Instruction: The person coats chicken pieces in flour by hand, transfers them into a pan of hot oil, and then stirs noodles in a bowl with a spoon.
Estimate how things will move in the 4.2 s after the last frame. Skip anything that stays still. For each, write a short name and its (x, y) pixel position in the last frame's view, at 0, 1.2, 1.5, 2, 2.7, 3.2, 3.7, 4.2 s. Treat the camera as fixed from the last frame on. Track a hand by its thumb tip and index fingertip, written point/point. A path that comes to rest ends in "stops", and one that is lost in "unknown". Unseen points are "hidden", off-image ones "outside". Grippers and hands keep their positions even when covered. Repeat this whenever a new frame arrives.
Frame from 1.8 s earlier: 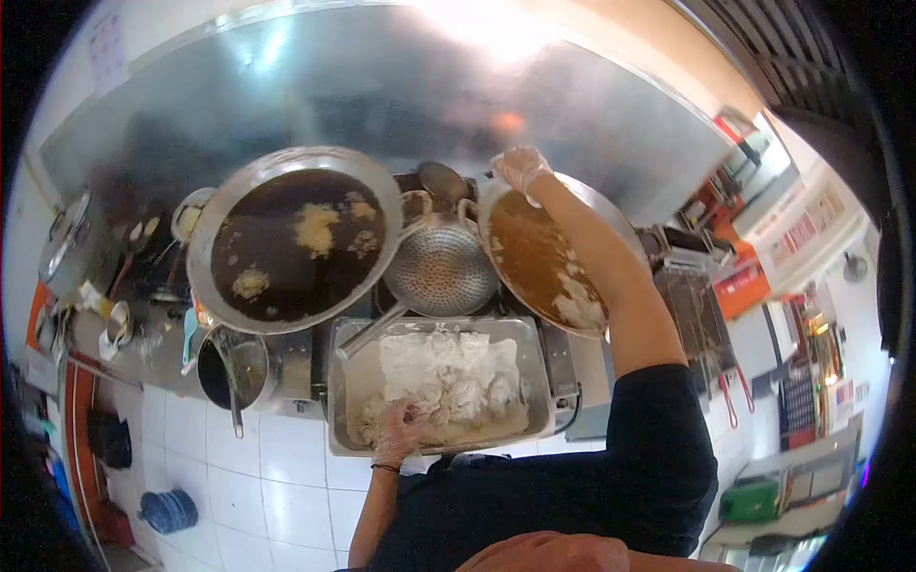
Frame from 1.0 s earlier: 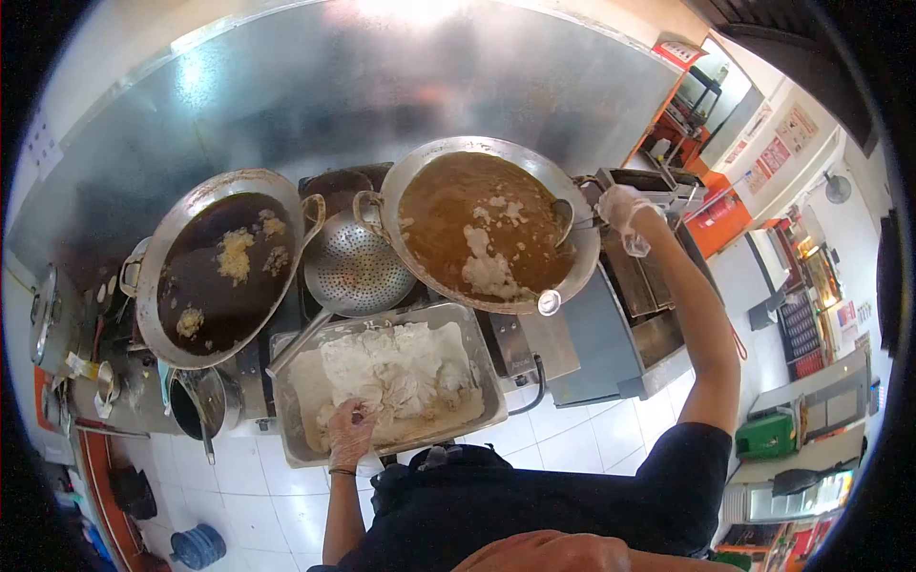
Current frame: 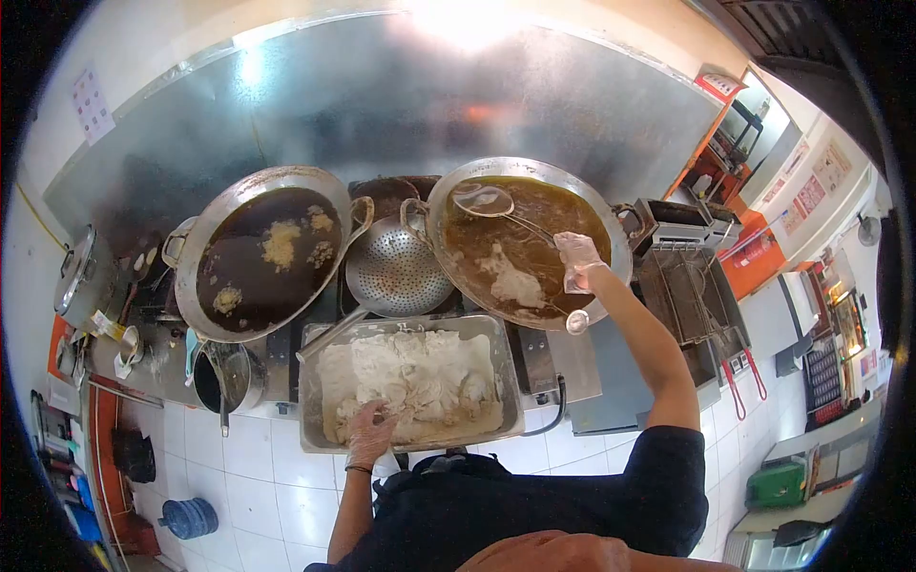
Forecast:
round fine-mesh skimmer with dark handle: (484, 200) (520, 170) (523, 148) (515, 152) (389, 183) (378, 163) (381, 257) (398, 269)
flour-coated chicken piece: (385, 413) (365, 401) (363, 402) (360, 402) (361, 411) (366, 410) (368, 401) (367, 400)
left hand: (397, 419)/(385, 403) (373, 409)/(366, 396) (371, 409)/(364, 394) (369, 410)/(361, 396) (372, 418)/(360, 405) (375, 419)/(366, 404) (368, 414)/(363, 397) (359, 411)/(355, 394)
right hand: (555, 238)/(555, 241) (583, 237)/(587, 230) (584, 218)/(590, 219) (583, 223)/(582, 217) (425, 169)/(425, 168) (413, 157)/(414, 158) (404, 318)/(411, 317) (435, 381)/(433, 376)

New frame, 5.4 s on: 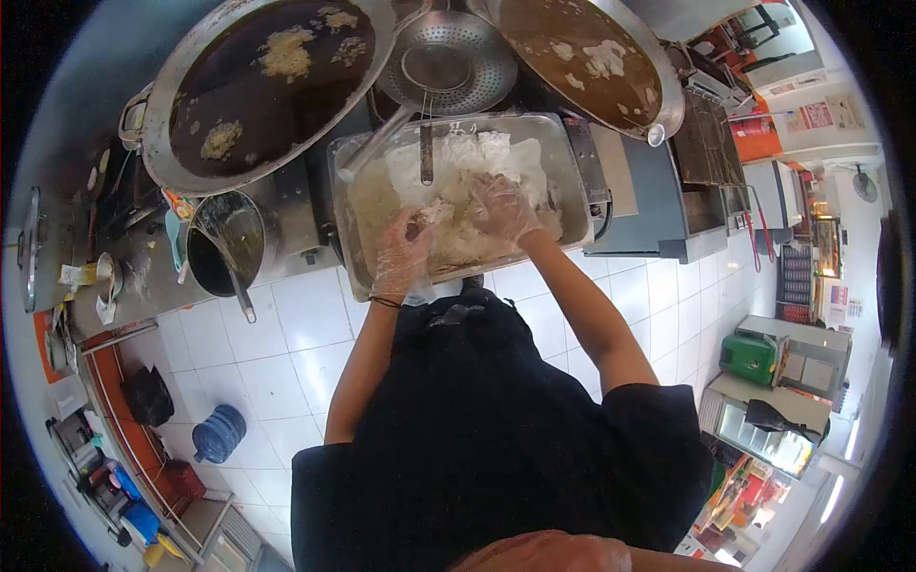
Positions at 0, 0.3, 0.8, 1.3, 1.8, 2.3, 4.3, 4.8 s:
flour-coated chicken piece: (432, 216) (430, 217) (426, 212) (425, 210) (419, 212) (487, 165) hidden hidden
flour-coated chicken piece: hidden hidden (487, 219) (487, 219) (490, 212) (539, 177) hidden hidden
left hand: (432, 228)/(419, 209) (431, 235)/(420, 217) (426, 230)/(414, 212) (423, 225)/(414, 205) (424, 225)/(418, 207) (492, 182)/(489, 166) outside outside
right hand: (478, 206)/(476, 178) (499, 206)/(501, 195) (514, 189)/(513, 180) (505, 197)/(501, 189) (491, 218)/(491, 195) (539, 170)/(542, 149) (510, 211)/(510, 200) (514, 205)/(522, 190)

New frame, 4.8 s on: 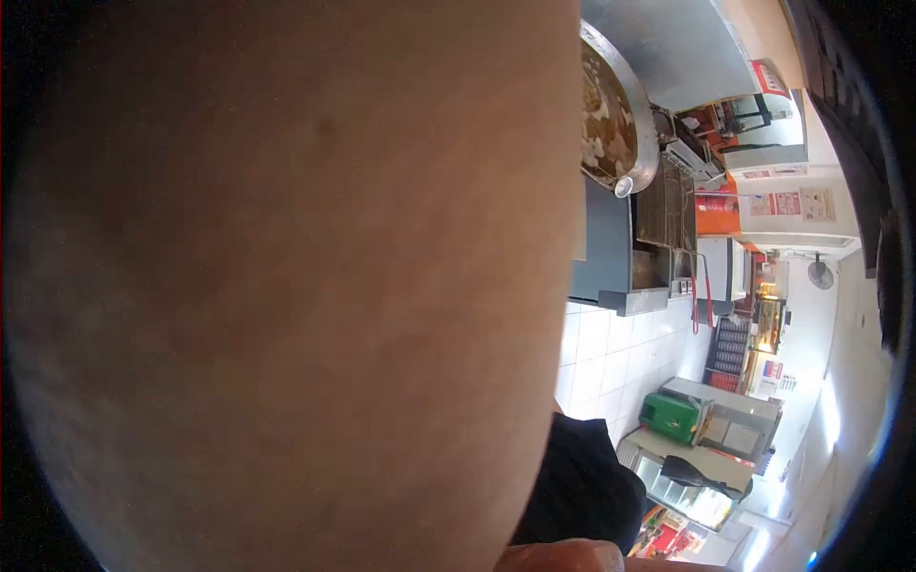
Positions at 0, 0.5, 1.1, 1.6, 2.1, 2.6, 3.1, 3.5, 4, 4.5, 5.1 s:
flour-coated chicken piece: hidden hidden (481, 232) (510, 222) (472, 223) (484, 216) (483, 218) (489, 219) (494, 232) stops
flour-coated chicken piece: hidden hidden (441, 183) (470, 169) hidden hidden hidden hidden hidden hidden hidden
flour-coated chicken piece: hidden hidden hidden hidden hidden (352, 236) (375, 222) (381, 217) (404, 198) hidden hidden

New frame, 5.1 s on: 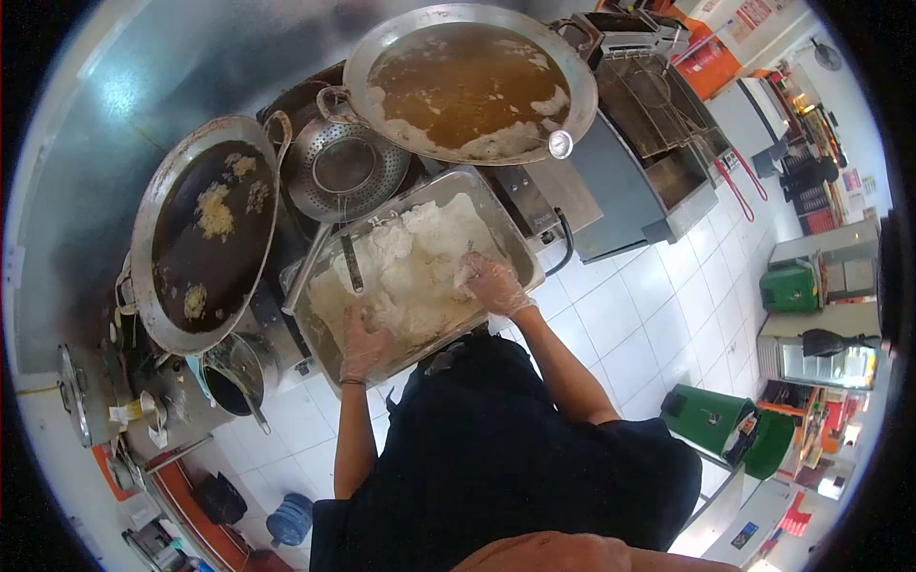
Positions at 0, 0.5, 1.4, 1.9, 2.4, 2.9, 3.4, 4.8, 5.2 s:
flour-coated chicken piece: (467, 275) (471, 276) (484, 257) hidden hidden hidden hidden hidden hidden
left hand: (384, 323)/(371, 307) (392, 328)/(386, 316) (377, 338)/(364, 332) (392, 346)/(367, 337) (384, 387)/(375, 389) (445, 517)/(442, 516) (430, 538)/(430, 537) (211, 516)/(212, 517) (248, 509)/(247, 508)
right hand: (466, 283)/(463, 266) (472, 282)/(466, 265) (481, 266)/(474, 247) (489, 281)/(481, 271) (483, 292)/(479, 281) (367, 442)/(356, 437) (322, 492)/(324, 487) (197, 332)/(205, 332) (125, 348)/(126, 348)

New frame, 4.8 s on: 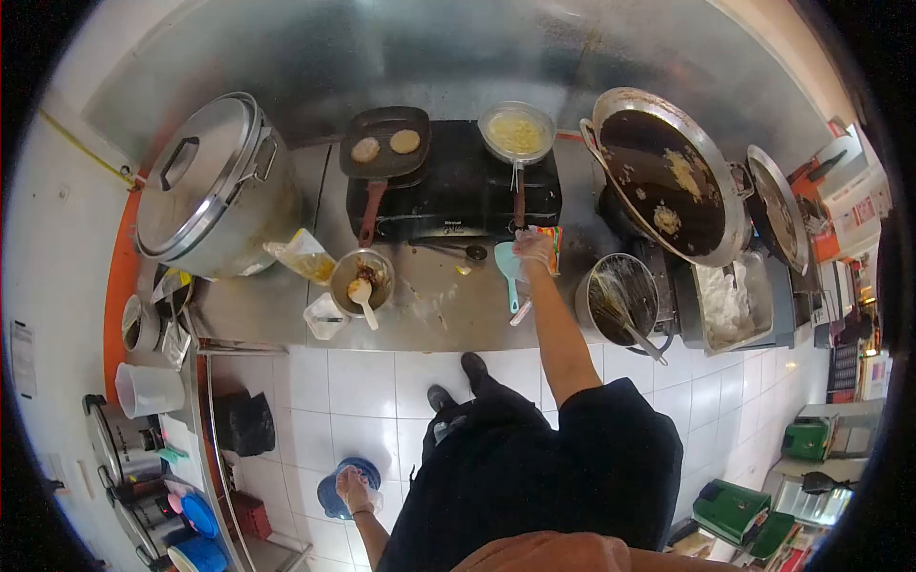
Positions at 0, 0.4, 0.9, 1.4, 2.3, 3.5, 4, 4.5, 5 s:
wire noodle strainer with handle: (517, 133) (517, 133) (517, 132) (518, 133) (518, 107) (514, 132) (518, 134) (539, 99) (532, 116)
bunch of yellow noodles: (515, 134) (515, 134) (516, 132) (518, 135) (519, 109) (513, 136) (518, 137) (539, 101) (532, 117)
small steel bowl with seasoning: (362, 282) (362, 282) (362, 282) (362, 282) (362, 282) (417, 282) stops
white plastic rice spoon: (364, 299) (364, 299) (364, 299) (364, 299) (364, 299) (412, 298) stops
left hand: (354, 469)/(355, 470) (407, 470)/(404, 468) (394, 440)/(391, 437) (356, 419)/(360, 419) (335, 371)/(339, 371) (402, 311)/(404, 316) (406, 313)/(407, 317) (404, 309)/(406, 312) (346, 366)/(348, 368)
right hand: (518, 235)/(523, 242) (521, 180)/(514, 181) (521, 166)/(519, 166) (532, 156)/(532, 162) (523, 145)/(525, 154) (526, 163)/(524, 169) (535, 156)/(534, 160) (555, 126)/(553, 131) (553, 117)/(551, 122)

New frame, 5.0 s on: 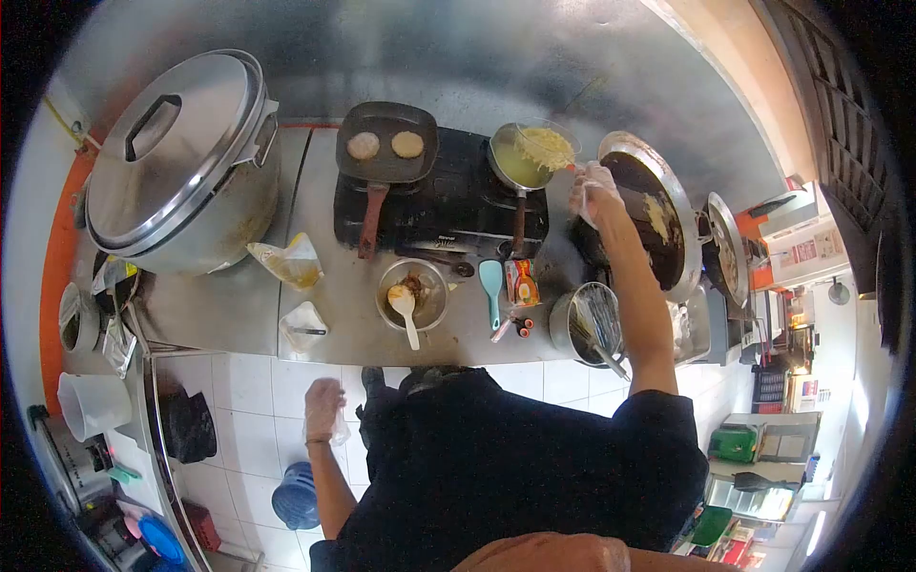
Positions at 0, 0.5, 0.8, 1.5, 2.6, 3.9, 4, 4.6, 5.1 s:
wire noodle strainer with handle: (545, 147) (542, 139) (550, 129) (528, 144) (536, 141) (411, 290) (406, 291) (417, 294) (419, 289)
bunch of yellow noodles: (544, 147) (543, 139) (548, 131) (532, 145) (536, 141) (411, 292) (397, 298) stops
left hand: (337, 385)/(338, 386) (329, 462)/(327, 461) (330, 450)/(329, 449) (322, 443)/(324, 444) (320, 440)/(321, 441) (374, 365)/(377, 369) (361, 371)/(363, 375) (312, 406)/(315, 403) (309, 419)/(314, 421)
right hand: (582, 163)/(581, 168) (592, 145)/(591, 152) (596, 133)/(595, 142) (582, 149)/(587, 154) (582, 152)/(589, 160) (461, 334)/(463, 332) (450, 338)/(455, 336) (460, 358)/(463, 358) (457, 364)/(462, 366)

